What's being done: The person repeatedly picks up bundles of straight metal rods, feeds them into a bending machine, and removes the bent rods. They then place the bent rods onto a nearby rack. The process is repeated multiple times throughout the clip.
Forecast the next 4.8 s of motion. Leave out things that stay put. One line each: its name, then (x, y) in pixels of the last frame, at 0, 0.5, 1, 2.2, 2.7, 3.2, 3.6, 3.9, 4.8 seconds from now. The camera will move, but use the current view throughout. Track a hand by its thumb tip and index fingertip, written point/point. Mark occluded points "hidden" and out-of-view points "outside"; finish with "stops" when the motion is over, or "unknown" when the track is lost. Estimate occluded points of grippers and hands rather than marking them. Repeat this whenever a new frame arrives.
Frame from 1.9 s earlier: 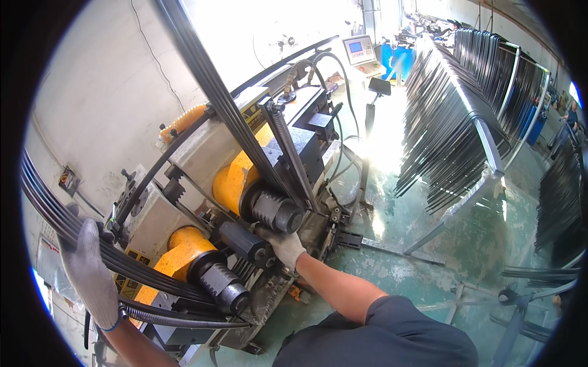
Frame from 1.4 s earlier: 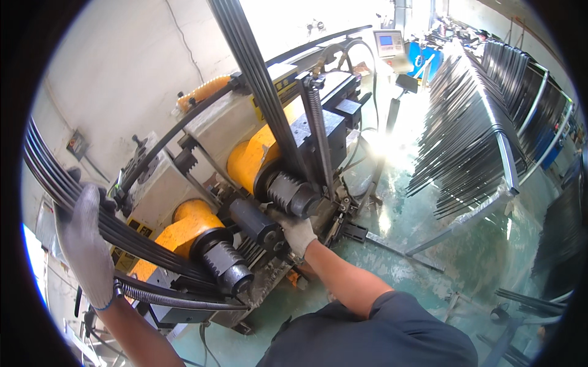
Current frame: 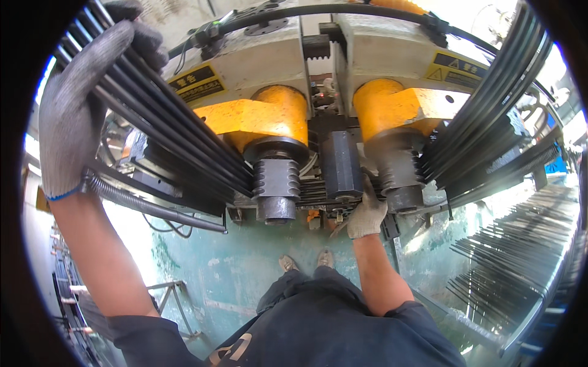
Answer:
bundle of U-shaped bent metal rods: (312, 191) (317, 193) (334, 243) outside hidden hidden hidden hidden hidden
left hand: (117, 37)/(138, 40) (129, 27)/(153, 29) (85, 272)/(79, 259) outside outside unknown
right hand: (361, 179)/(365, 168) (365, 180)/(367, 168) (385, 216)/(377, 203) outside unknown

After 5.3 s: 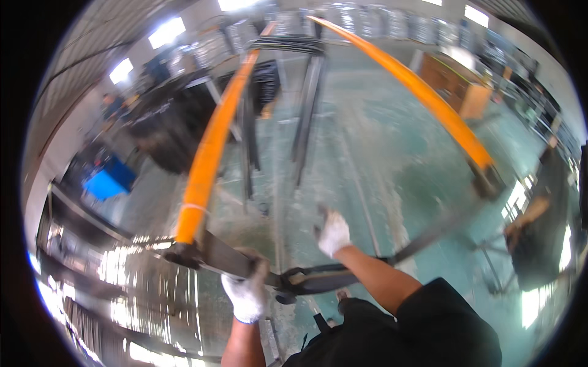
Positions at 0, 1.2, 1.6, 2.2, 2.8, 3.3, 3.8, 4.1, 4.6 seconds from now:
bundle of straight metal rods: hidden hidden hidden hidden hidden hidden (561, 218) (549, 243) (546, 256)
left hand: (261, 263)/(252, 256) (446, 312)/(442, 308) (493, 274)/(490, 271) (499, 227)/(497, 227) (525, 240)/(523, 240) (534, 235)/(533, 235) (538, 238)/(537, 239) (547, 242)/(543, 246) (553, 255)/(552, 255)
right hand: (316, 227)/(322, 208) (495, 317)/(496, 316) (539, 267)/(541, 270) (547, 254)/(546, 254) (549, 250)/(551, 256) (549, 248)/(547, 259) (549, 259)/(545, 265) (514, 316)/(508, 326) (496, 326)/(497, 329)

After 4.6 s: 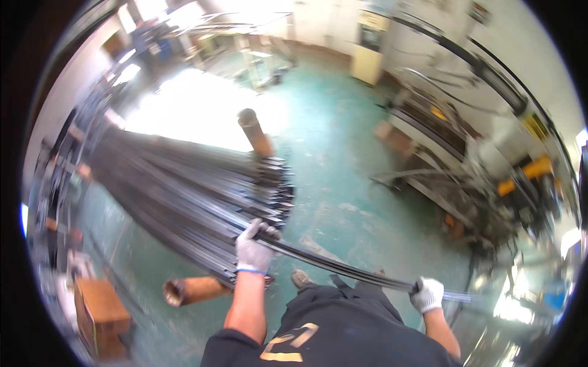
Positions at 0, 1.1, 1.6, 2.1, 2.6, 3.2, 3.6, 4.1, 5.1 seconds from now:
bundle of straight metal rods: (266, 239) (505, 185) (528, 185) (531, 193) (525, 196) (534, 202) (530, 203) (532, 203) (534, 192)
left hand: (255, 220)/(258, 223) (459, 105)/(462, 106) (464, 108)/(466, 116) (491, 139)/(492, 145) (480, 123)/(482, 129) (492, 138)/(492, 144) (475, 124)/(476, 129) (500, 144)/(497, 149) (495, 145)/(493, 149)
right hand: (412, 288)/(418, 289) (526, 221)/(525, 220) (547, 216)/(545, 212) (542, 211)/(540, 207) (541, 211)/(535, 209) (538, 212)/(536, 209) (535, 211)/(534, 209) (532, 214)/(533, 207) (541, 220)/(537, 214)

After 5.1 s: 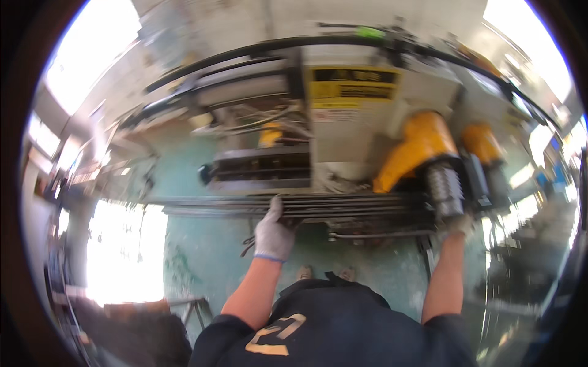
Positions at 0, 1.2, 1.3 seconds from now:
bundle of straight metal rods: (413, 206) (548, 219) (548, 219)
left hand: (274, 199)/(285, 197) (514, 189)/(516, 185) (512, 191)/(515, 186)
right hand: (470, 199)/(459, 190) (557, 273)/(556, 274) (558, 272)/(558, 274)

